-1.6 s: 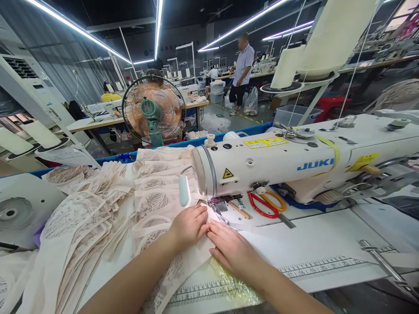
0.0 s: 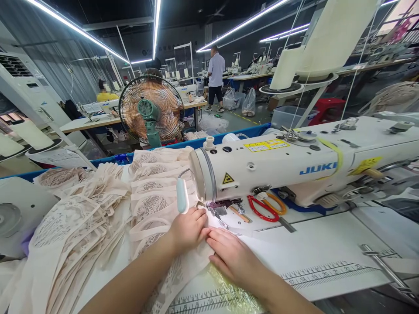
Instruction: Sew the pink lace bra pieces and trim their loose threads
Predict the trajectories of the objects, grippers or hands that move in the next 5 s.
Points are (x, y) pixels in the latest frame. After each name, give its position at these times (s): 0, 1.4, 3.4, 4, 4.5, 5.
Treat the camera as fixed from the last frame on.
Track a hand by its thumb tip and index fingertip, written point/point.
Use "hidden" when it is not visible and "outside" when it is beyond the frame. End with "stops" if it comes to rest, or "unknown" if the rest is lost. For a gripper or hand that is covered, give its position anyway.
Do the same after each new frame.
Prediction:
pink lace bra piece: (177, 270) (169, 260) (147, 219) (152, 212) stops
pink lace bra piece: hidden hidden hidden outside (148, 246) (146, 245)
left hand: (209, 229)/(208, 217) (205, 229)/(211, 226) (164, 254)/(165, 232) outside (130, 238)/(127, 226) (214, 250)/(211, 225)
right hand: (212, 255)/(202, 242) (219, 244)/(210, 236) unknown

